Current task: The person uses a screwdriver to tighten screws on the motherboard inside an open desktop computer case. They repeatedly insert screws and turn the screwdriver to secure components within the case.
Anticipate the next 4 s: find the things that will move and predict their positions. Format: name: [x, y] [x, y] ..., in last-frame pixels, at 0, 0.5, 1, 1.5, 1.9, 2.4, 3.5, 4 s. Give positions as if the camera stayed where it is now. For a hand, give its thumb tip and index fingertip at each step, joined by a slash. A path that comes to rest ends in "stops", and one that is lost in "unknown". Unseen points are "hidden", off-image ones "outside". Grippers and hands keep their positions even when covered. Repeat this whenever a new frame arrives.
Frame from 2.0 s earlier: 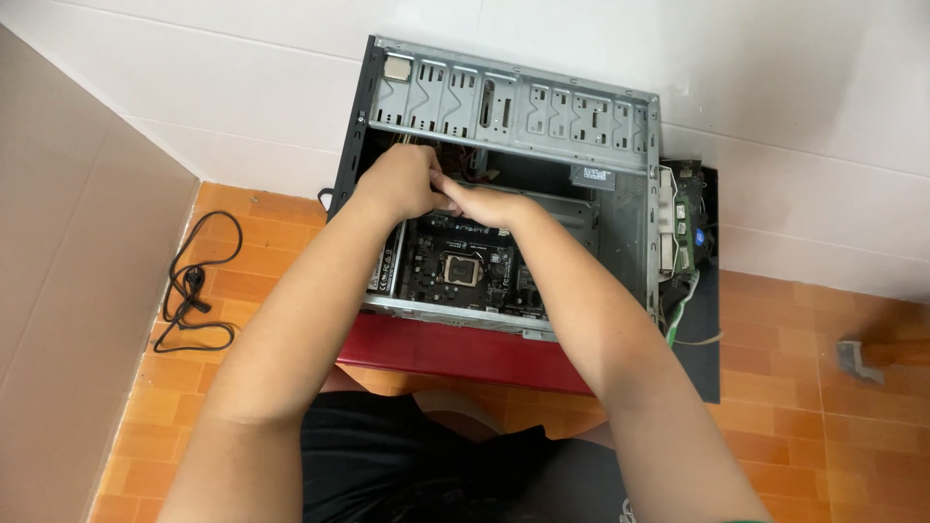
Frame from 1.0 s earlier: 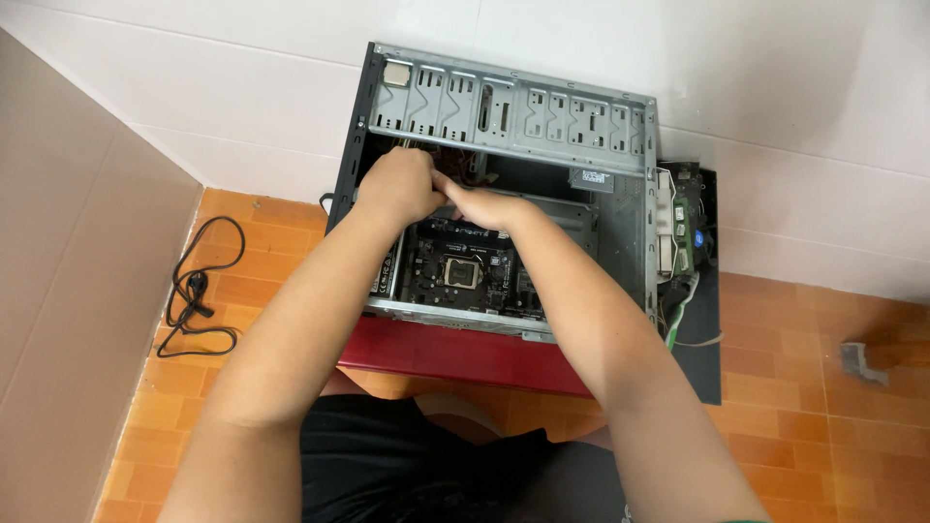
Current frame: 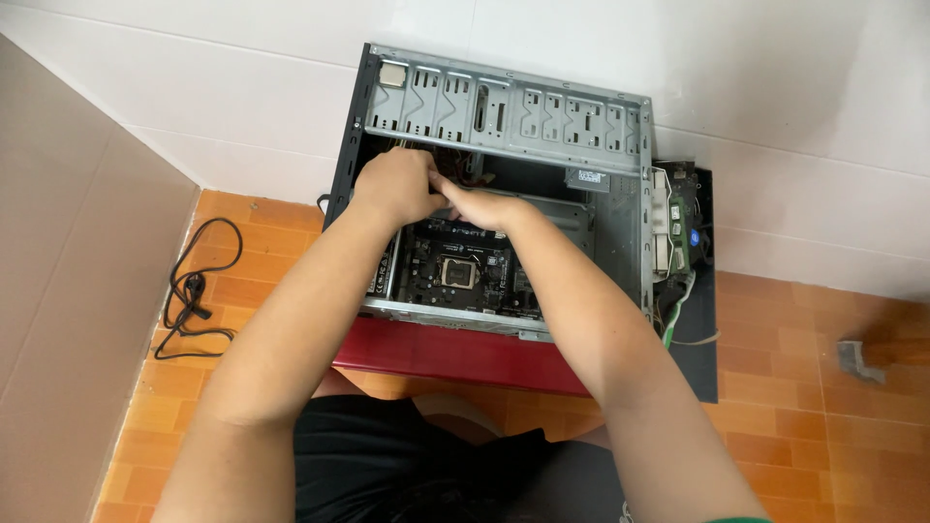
left hand: [437, 195]/[431, 180] [438, 201]/[433, 180] [437, 200]/[434, 180] [439, 199]/[436, 179] [434, 200]/[437, 186] [433, 182]/[419, 190] [433, 198]/[418, 195] [421, 190]/[414, 196]

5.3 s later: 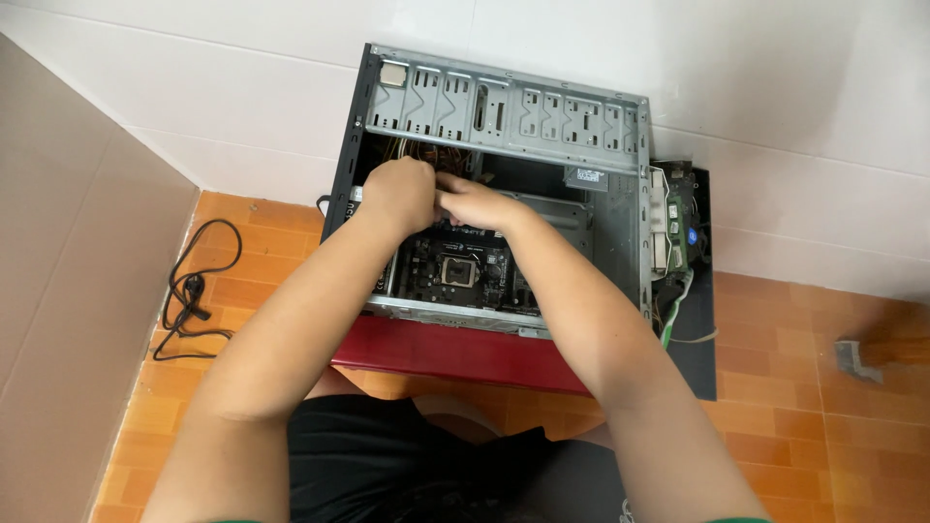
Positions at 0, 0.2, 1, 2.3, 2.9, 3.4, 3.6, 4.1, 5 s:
left hand: [421, 191]/[416, 200] [420, 189]/[415, 201] [425, 194]/[418, 205] [414, 203]/[411, 202] [405, 201]/[414, 201] [405, 197]/[415, 192] [413, 194]/[420, 186] [491, 203]/[471, 196] [491, 213]/[472, 210]
right hand: [425, 192]/[426, 181] [426, 187]/[428, 181] [429, 194]/[431, 197] [504, 208]/[509, 207] [503, 211]/[509, 210] [504, 212]/[512, 211] [505, 211]/[511, 210] [537, 200]/[534, 202] [507, 292]/[518, 288]

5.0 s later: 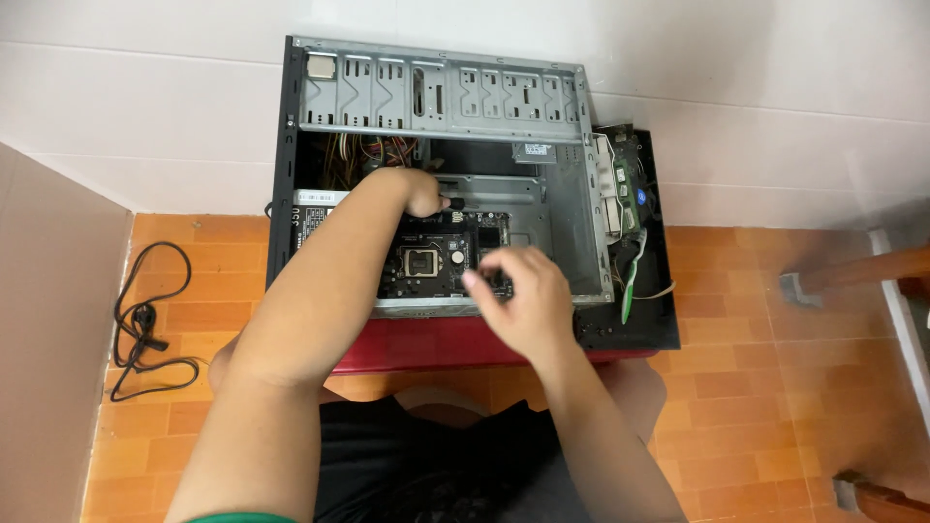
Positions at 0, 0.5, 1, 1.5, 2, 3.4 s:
right hand: [469, 277]/[480, 272] [448, 309]/[478, 290] [450, 311]/[478, 291] [524, 318]/[527, 318] [618, 314]/[616, 313] [631, 309]/[627, 312]

